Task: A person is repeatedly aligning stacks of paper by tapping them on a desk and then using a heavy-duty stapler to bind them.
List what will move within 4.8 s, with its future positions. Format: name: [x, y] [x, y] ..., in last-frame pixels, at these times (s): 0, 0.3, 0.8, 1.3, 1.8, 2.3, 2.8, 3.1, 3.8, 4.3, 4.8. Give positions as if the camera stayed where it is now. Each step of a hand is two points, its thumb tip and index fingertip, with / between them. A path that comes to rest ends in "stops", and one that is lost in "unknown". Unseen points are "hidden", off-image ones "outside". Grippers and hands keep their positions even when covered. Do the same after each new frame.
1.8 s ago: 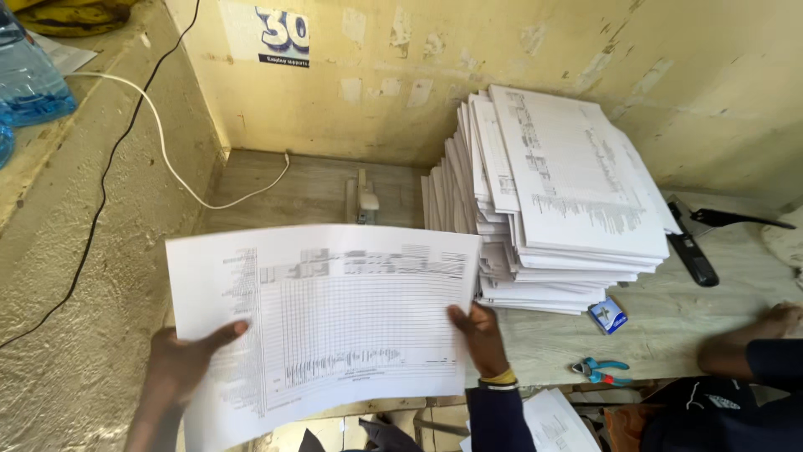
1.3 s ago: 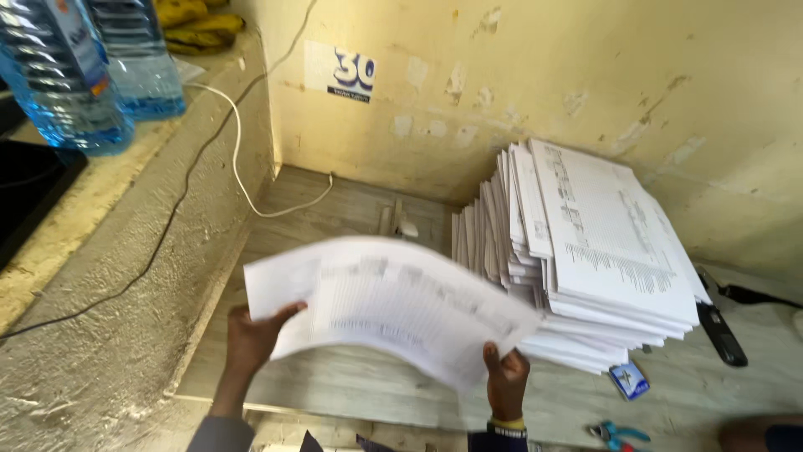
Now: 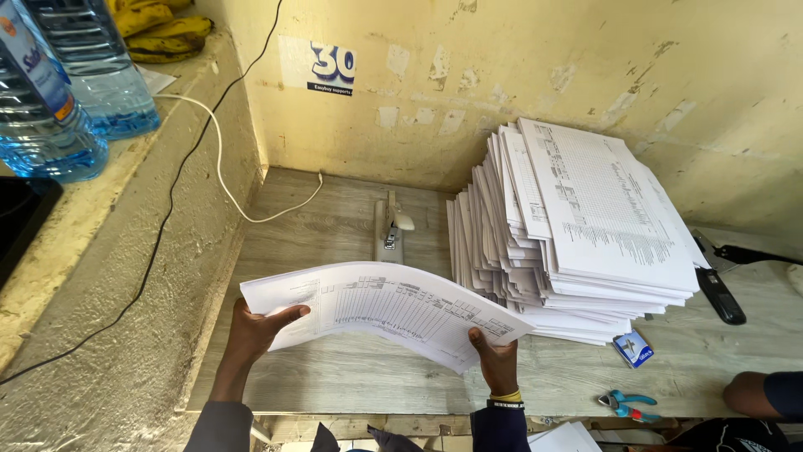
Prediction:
set of printed forms: [383, 308] [385, 306] [376, 321] [378, 309] [381, 306] [383, 304] [319, 349] [322, 343] [322, 333] [312, 353] [317, 364]
heavy-duty stapler: [390, 231] [390, 231] [390, 231] [390, 231] [390, 231] [390, 231] [390, 231] [390, 231] [398, 211] [411, 245] [416, 253]
left hand: [309, 308]/[294, 297] [303, 299]/[275, 296] [297, 322]/[252, 282] [303, 324]/[288, 295] [307, 317]/[297, 306] [306, 315]/[297, 310] [263, 404]/outside [288, 383]/[287, 425] [283, 368]/[282, 404] [260, 386]/[256, 394] [257, 402]/[248, 417]
right hand: [471, 331]/[476, 316] [470, 315]/[479, 302] [462, 337]/[464, 327] [455, 332]/[477, 300] [459, 331]/[473, 310] [464, 326]/[474, 305] [366, 267]/[373, 265] [342, 267]/[353, 240] [382, 232]/[400, 241] [392, 248]/[414, 268] [453, 269]/[437, 267]

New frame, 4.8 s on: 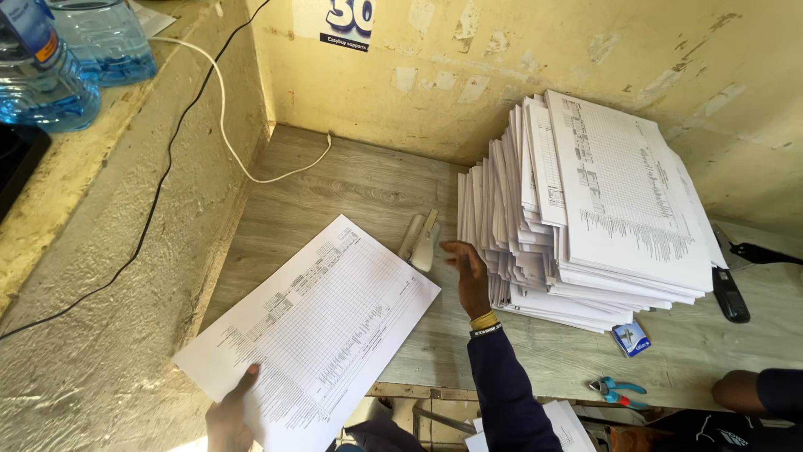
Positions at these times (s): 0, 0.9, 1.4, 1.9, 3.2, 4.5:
set of printed forms: [316, 333] [317, 332] [321, 320] [323, 316] [323, 306] [339, 321]
heavy-duty stapler: [420, 241] [420, 241] [420, 241] [420, 241] [420, 222] [415, 230]
left hand: [256, 366]/[247, 378] [266, 371]/[251, 410] [276, 352]/[259, 383] [279, 353]/[269, 372] [285, 344]/[276, 380] [291, 354]/[281, 379]
right hand: [461, 252]/[444, 247] [419, 270]/[421, 273] [418, 255]/[419, 259] [418, 255]/[420, 263] [369, 260]/[387, 267] [381, 191]/[376, 212]

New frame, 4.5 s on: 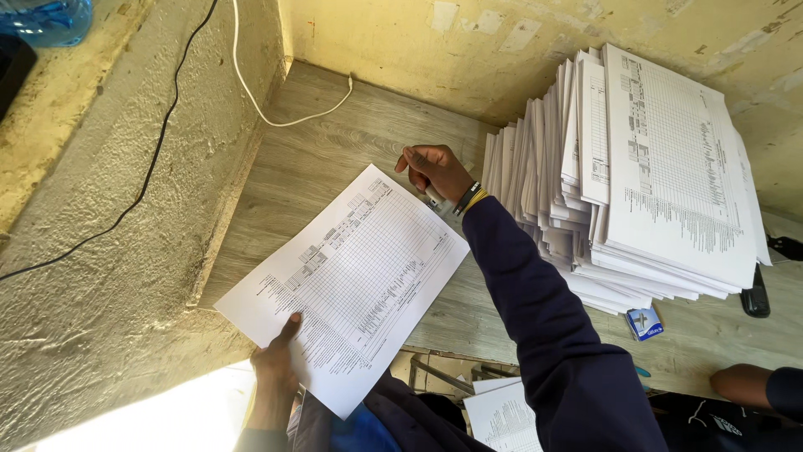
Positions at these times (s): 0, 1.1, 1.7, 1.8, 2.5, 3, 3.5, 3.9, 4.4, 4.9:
set of printed forms: [349, 284] [352, 284] [354, 284] [355, 284] [363, 281] [357, 284] [350, 278] [351, 278] [335, 298] [322, 296]
heavy-duty stapler: [439, 198] [438, 192] [437, 194] [439, 194] [443, 199] [446, 185] [434, 201] [445, 195] [435, 191] [450, 147]
left hand: [299, 314]/[287, 336] [304, 311]/[284, 304] [305, 314]/[291, 321] [308, 315]/[298, 325] [318, 315]/[309, 323] [316, 314]/[299, 341] [308, 308]/[292, 329] [301, 306]/[287, 317] [287, 329]/[275, 342] [273, 332]/[265, 341]
right hand: [407, 151]/[399, 174] [388, 186]/[382, 201] [409, 158]/[399, 172] [409, 159]/[399, 172] [407, 165]/[399, 177] [382, 196]/[379, 204] [363, 222]/[375, 229] [437, 149]/[431, 152] [440, 174]/[443, 169] [462, 201]/[426, 196]

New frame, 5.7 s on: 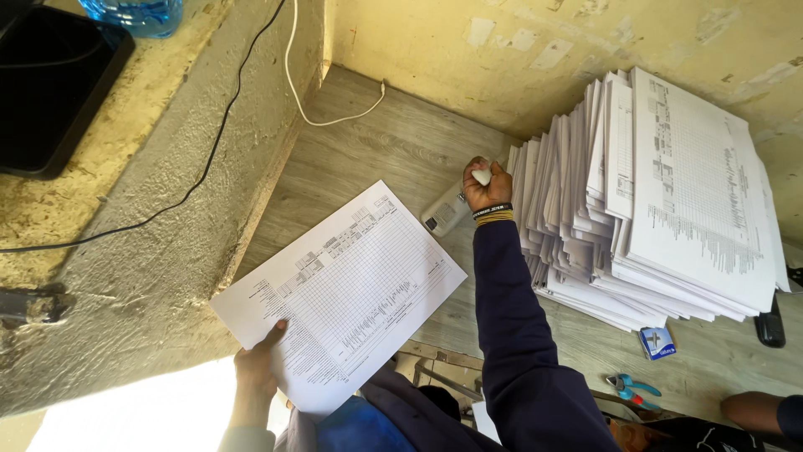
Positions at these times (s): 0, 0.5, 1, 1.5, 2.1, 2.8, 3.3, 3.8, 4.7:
set of printed forms: [341, 295] [340, 290] [341, 298] [359, 284] [385, 255] [387, 256] [390, 257] [388, 262] [377, 271]
heavy-duty stapler: [457, 201] [490, 182] [490, 182] [490, 182] [490, 182] [490, 182] [490, 182] [482, 185] [472, 189]
left hand: [285, 322]/[276, 326] [286, 319]/[274, 326] [285, 327]/[274, 329] [305, 321]/[291, 349] [342, 268]/[332, 282] [346, 271]/[335, 286] [350, 268]/[339, 283] [344, 272]/[332, 287] [323, 287]/[313, 303]
right hand: [495, 160]/[488, 162] [408, 351]/[390, 372] [426, 314]/[425, 317] [449, 301]/[464, 296] [464, 269]/[462, 263] [468, 267]/[464, 267] [492, 220]/[500, 185] [455, 181]/[467, 182] [445, 190]/[439, 200]

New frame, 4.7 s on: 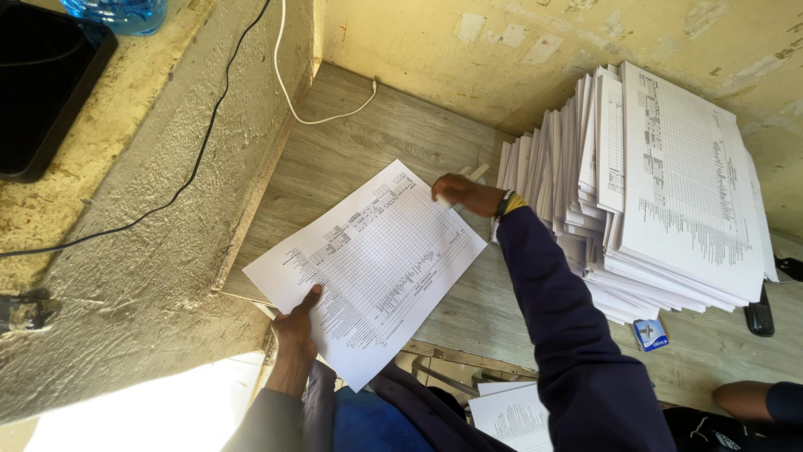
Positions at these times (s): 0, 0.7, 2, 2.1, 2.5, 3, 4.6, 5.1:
set of printed forms: [370, 270] [362, 241] [393, 274] [397, 272] [408, 276] [403, 280] [376, 307] [358, 326]
heavy-duty stapler: [462, 186] [451, 173] [457, 184] [457, 183] [458, 182] [456, 186] [452, 210] [452, 210]
left hand: [316, 287]/[305, 303] [323, 268]/[289, 286] [335, 318]/[321, 330] [342, 324]/[328, 331] [353, 325]/[336, 340] [351, 319]/[344, 334] [330, 319]/[319, 329] [291, 316]/[284, 314]
right hand: [437, 187]/[431, 197] [396, 213]/[403, 224] [440, 180]/[433, 180] [441, 181]/[434, 180] [442, 180]/[434, 180] [441, 182]/[433, 181] [446, 347]/[452, 334] [412, 362]/[418, 385]

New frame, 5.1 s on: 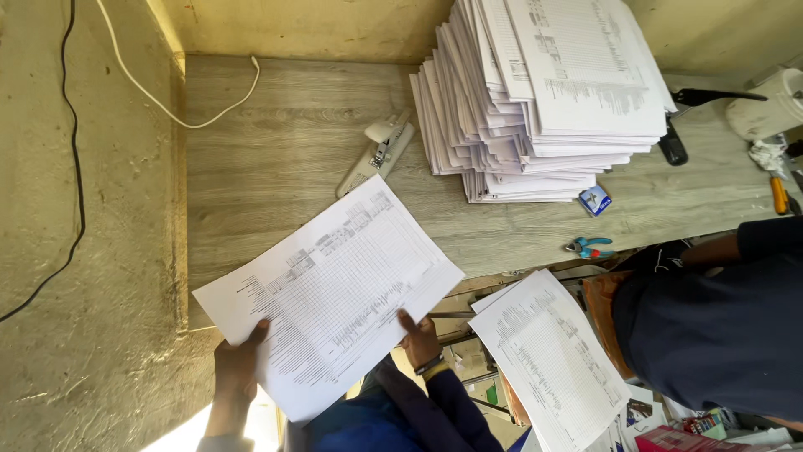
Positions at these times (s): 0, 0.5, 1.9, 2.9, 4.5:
set of printed forms: [329, 296] [625, 354] [568, 264] stops
heavy-duty stapler: [378, 156] [378, 156] [392, 138] [373, 127] [360, 131]
set of printed forms: [583, 56] [583, 56] [583, 56] [579, 45] [419, 267]
left hand: [269, 319]/[262, 321] [364, 314]/[372, 300] [380, 190]/[350, 176] [365, 182]/[335, 169] [392, 313]/[395, 305]
right hand: [402, 312]/[416, 330] [593, 394]/[580, 385] [537, 367]/[522, 384] [544, 131]/[578, 106] [457, 356]/[497, 346]

